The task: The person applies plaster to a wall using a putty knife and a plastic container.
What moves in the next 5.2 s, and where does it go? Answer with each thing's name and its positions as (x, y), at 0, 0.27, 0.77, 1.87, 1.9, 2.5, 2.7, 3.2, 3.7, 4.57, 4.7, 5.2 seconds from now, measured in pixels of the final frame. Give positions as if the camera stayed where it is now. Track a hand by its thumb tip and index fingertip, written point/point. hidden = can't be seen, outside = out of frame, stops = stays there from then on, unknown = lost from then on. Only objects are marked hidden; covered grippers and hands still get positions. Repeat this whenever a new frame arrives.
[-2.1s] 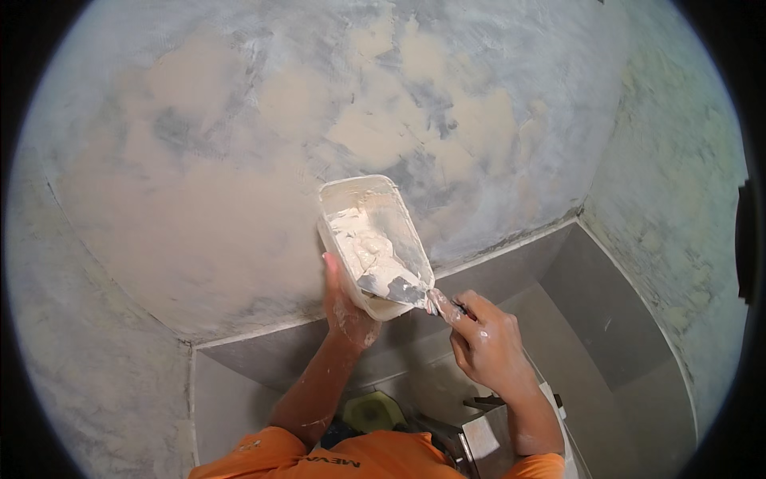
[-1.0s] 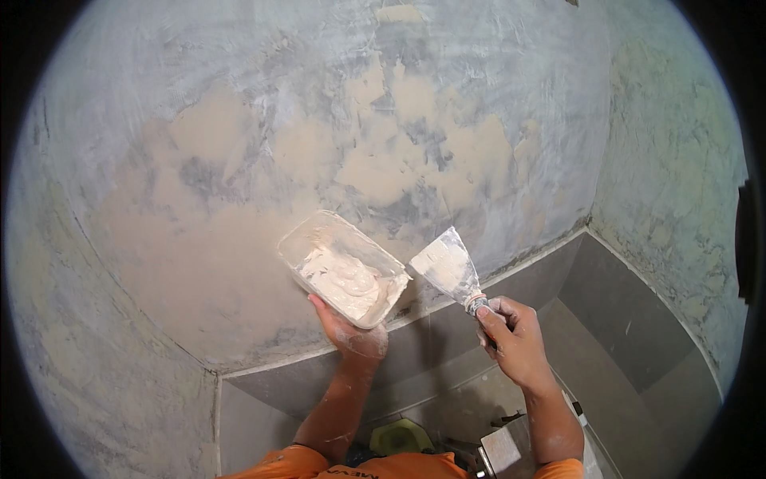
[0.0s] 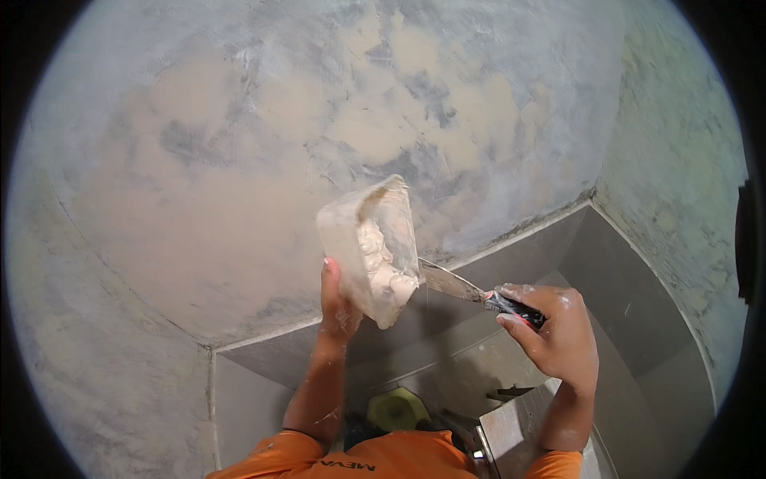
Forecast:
clear plastic plaster container: (371, 249) (421, 278) (447, 295) (385, 198) (384, 199) (366, 192) (372, 186) (386, 192) (385, 194) (366, 201) (366, 203) (367, 220)
putty knife with black and red handle: (481, 296) (474, 313) (458, 322) (480, 116) (478, 109) (454, 34) (472, 122) (464, 3) (495, 72) (515, 107) (515, 94) (540, 67)
left hand: (320, 256)/(356, 236) (391, 262)/(408, 250) (444, 268)/(448, 289) (322, 191)/(386, 191) (320, 194)/(384, 193) (287, 219)/(355, 186) (294, 219)/(360, 181) (297, 216)/(375, 172) (298, 214)/(373, 179) (303, 217)/(352, 187) (301, 215)/(345, 188) (314, 257)/(323, 203)
right hand: (507, 317)/(508, 294) (497, 327)/(498, 317) (475, 322)/(478, 316) (505, 145)/(481, 120) (502, 140)/(481, 109) (470, 83)/(470, 41) (483, 167)/(484, 125) (493, 66)/(480, 10) (544, 142)/(517, 74) (535, 135)/(550, 139) (538, 112)/(542, 110) (550, 77)/(565, 85)

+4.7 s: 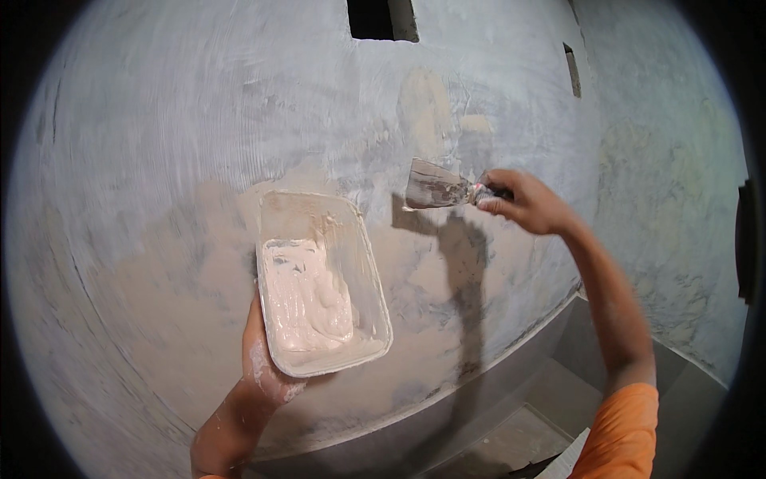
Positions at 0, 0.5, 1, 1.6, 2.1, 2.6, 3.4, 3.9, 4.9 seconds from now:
clear plastic plaster container: (321, 284) (320, 298) (323, 289) (312, 286) (314, 291) (321, 288) (304, 297) (327, 288) (321, 292)
putty knife with black and red handle: (460, 190) (492, 165) (457, 209) (532, 194) (497, 206) (426, 226) (470, 201) (428, 228) (504, 229)
left hand: (265, 283)/(306, 270) (268, 316)/(287, 281) (257, 282)/(308, 271) (248, 287)/(286, 274) (247, 299)/(289, 279) (253, 285)/(303, 273) (238, 294)/(271, 282) (254, 277)/(301, 269) (243, 282)/(295, 272)
right hand: (479, 203)/(487, 202) (501, 172)/(518, 178) (476, 214)/(500, 223) (543, 201)/(554, 216) (504, 211)/(522, 226) (446, 229)/(470, 239) (479, 206)/(502, 220) (441, 231)/(470, 249) (512, 230)/(527, 251)

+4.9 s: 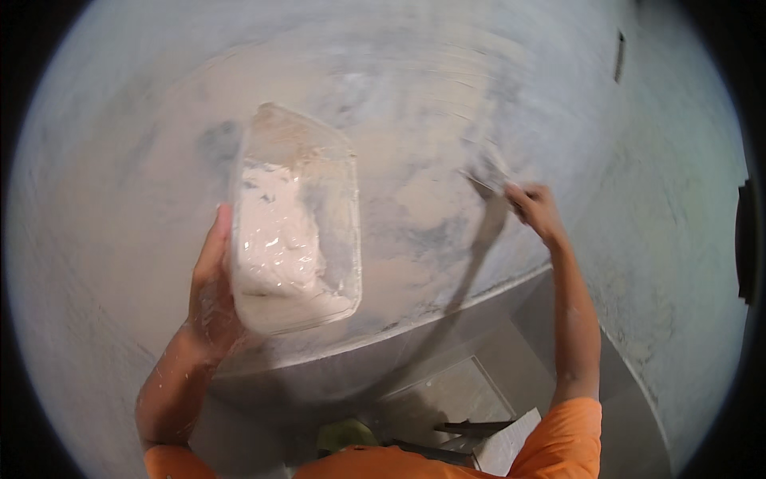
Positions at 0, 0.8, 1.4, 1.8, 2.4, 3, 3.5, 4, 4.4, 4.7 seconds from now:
clear plastic plaster container: (294, 222) (282, 225) (269, 217) (236, 231) (257, 221) (334, 173) (300, 189) (301, 189) (315, 177) (296, 181)
putty knife with black and red handle: (500, 182) (497, 160) (403, 121) (529, 195) (490, 197) (448, 114) (505, 147) (522, 184) (499, 120) (483, 147)
left hand: (210, 209)/(269, 195) (207, 224)/(252, 198) (220, 220)/(234, 217) (178, 244)/(211, 219) (213, 259)/(211, 211) (256, 160)/(307, 143) (211, 190)/(266, 154) (213, 183)/(268, 156) (223, 167)/(290, 153) (219, 186)/(258, 160)
right hand: (508, 186)/(518, 211) (505, 161)/(509, 190) (419, 129)/(442, 158) (538, 201)/(540, 218) (500, 203)/(503, 219) (462, 122)/(472, 149) (516, 153)/(517, 181) (529, 190)/(536, 214) (514, 128)/(510, 154) (497, 157)/(499, 182)

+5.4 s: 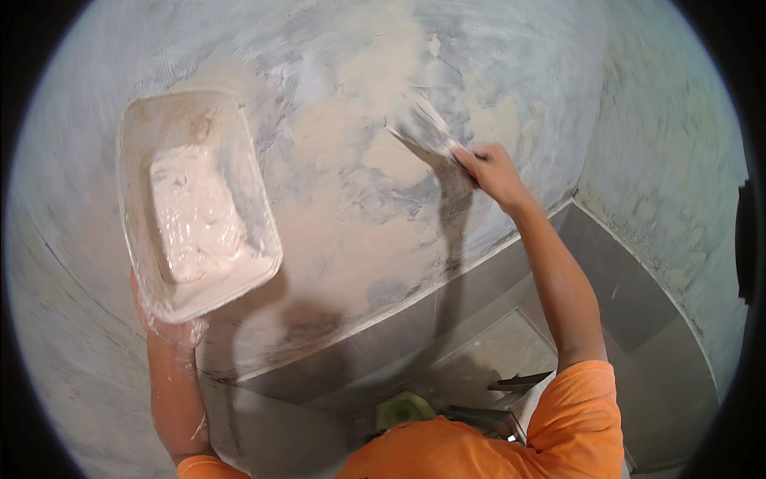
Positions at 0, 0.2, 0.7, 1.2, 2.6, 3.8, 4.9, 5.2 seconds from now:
clear plastic plaster container: (196, 204) (187, 240) (209, 236) (222, 220) (184, 232) (200, 236) (212, 230) (207, 231)
putty knife with black and red handle: (440, 144) (505, 197) (449, 178) (472, 139) (475, 23) (298, 81) (303, 45) (330, 128)
left hand: (204, 280)/(149, 238) (151, 289)/(155, 248) (188, 286)/(164, 256) (159, 241)/(188, 219) (145, 257)/(170, 224) (143, 269)/(190, 226) (155, 248)/(191, 216) (158, 251)/(194, 216)
right hand: (455, 149)/(468, 177) (510, 200)/(517, 223) (460, 185)/(472, 204) (486, 154)/(499, 172) (494, 27)/(526, 31) (319, 78)/(368, 71) (317, 51)/(351, 71) (341, 140)/(348, 169)

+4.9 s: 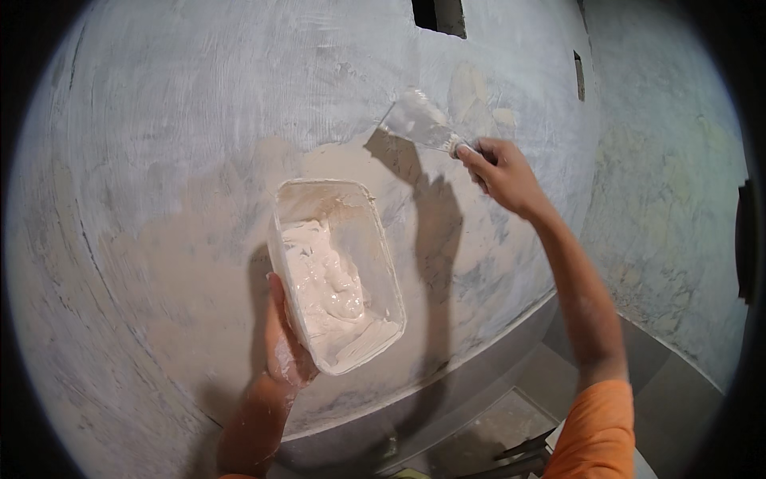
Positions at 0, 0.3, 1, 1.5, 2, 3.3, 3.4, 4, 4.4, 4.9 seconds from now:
clear plastic plaster container: (336, 274) (331, 275) (304, 286) (315, 289) (316, 288) (278, 343) (282, 346) (303, 355) (312, 350) (318, 370)
putty knife with black and red handle: (440, 139) (436, 210) (416, 241) (442, 156) (461, 258) (432, 339) (434, 339) (380, 372) (375, 382) (375, 372)
left hand: (252, 278)/(312, 256) (263, 282)/(312, 257) (323, 336)/(276, 297) (273, 315)/(277, 284) (266, 302)/(285, 282) (233, 361)/(258, 343) (235, 362)/(260, 344) (286, 373)/(272, 358) (301, 370)/(279, 354) (297, 401)/(283, 380)
right hand: (459, 149)/(467, 170) (447, 221)/(445, 245) (426, 248)/(426, 275) (456, 172)/(448, 200) (469, 269)/(459, 286) (439, 339)/(431, 354) (440, 339)/(430, 356) (392, 365)/(391, 401) (379, 377)/(386, 405) (378, 366)/(391, 393)

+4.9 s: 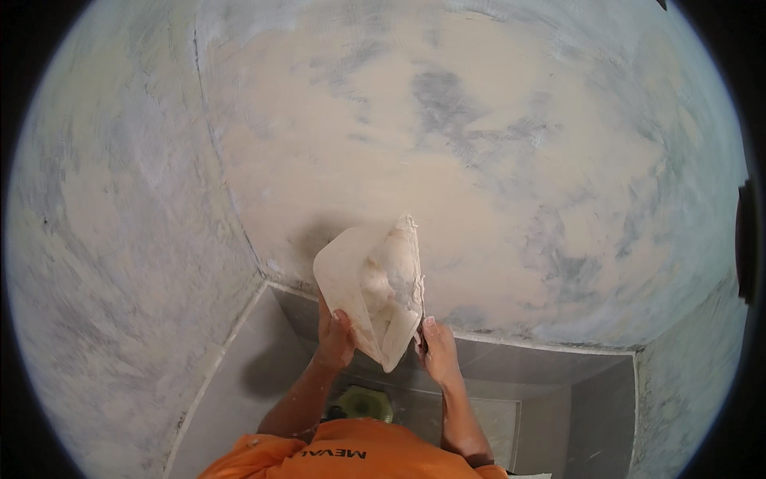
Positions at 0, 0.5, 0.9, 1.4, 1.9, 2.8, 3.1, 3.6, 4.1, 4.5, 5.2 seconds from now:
clear plastic plaster container: (372, 289) (324, 283) (323, 277) (323, 271) (360, 286) (350, 283) (358, 291) (372, 281) (397, 286) (443, 271) (505, 244)
putty knife with black and red handle: (421, 319) (431, 331) (413, 340) (407, 323) (395, 324) (353, 319) (373, 309) (380, 340) (417, 325) (475, 296) (621, 207)
left hand: (332, 309)/(337, 279) (296, 322)/(300, 280) unknown
right hand: (427, 317)/(421, 345) (436, 350)/(431, 347) (436, 365)/(437, 333) (422, 351)/(425, 330) (403, 351)/(405, 320) (378, 349)/(373, 317) (388, 345)/(392, 319) (387, 360)/(389, 357) (432, 343)/(417, 344) (481, 329)/(485, 310) (606, 249)/(615, 214)

